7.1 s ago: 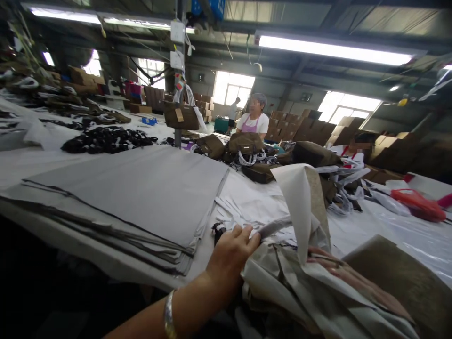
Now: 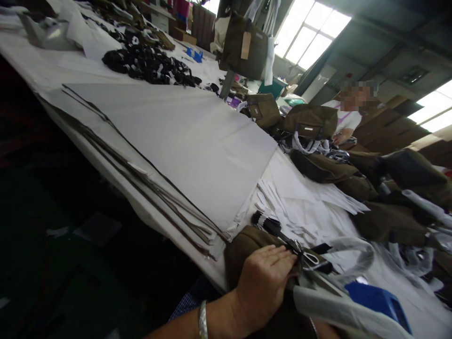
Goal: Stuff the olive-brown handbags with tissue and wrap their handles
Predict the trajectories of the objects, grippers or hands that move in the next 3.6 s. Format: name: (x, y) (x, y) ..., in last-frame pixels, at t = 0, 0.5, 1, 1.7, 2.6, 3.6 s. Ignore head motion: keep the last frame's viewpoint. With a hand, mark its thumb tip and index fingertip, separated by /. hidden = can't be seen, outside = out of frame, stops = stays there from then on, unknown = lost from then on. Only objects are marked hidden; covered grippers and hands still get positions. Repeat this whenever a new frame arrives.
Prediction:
olive-brown handbag: (290, 292) (299, 297) (312, 331) outside outside outside
grey tissue paper sheet: hidden hidden (333, 334) outside hidden hidden
left hand: (295, 274)/(301, 259) (305, 267)/(304, 248) (287, 244)/(284, 225) outside outside outside

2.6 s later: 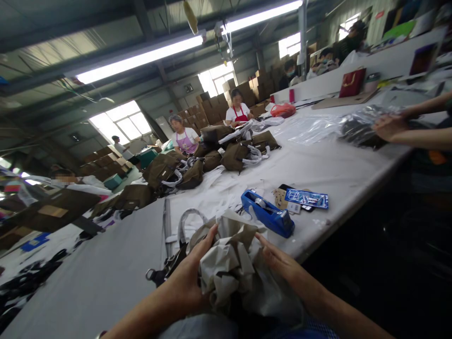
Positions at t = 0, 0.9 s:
olive-brown handbag: (226, 297) (217, 311)
grey tissue paper sheet: (233, 264) (196, 273)
left hand: (225, 293)/(215, 225) (201, 310)/(204, 259)

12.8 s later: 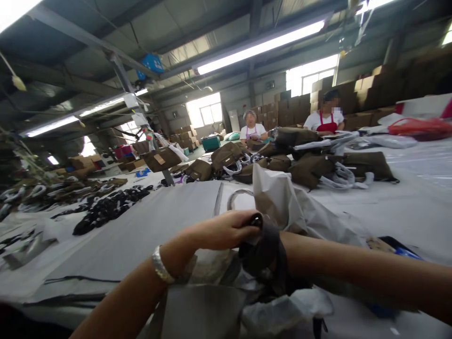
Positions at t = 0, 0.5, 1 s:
olive-brown handbag: (261, 297) (269, 303) (276, 310)
grey tissue paper sheet: hidden (278, 245) (251, 269)

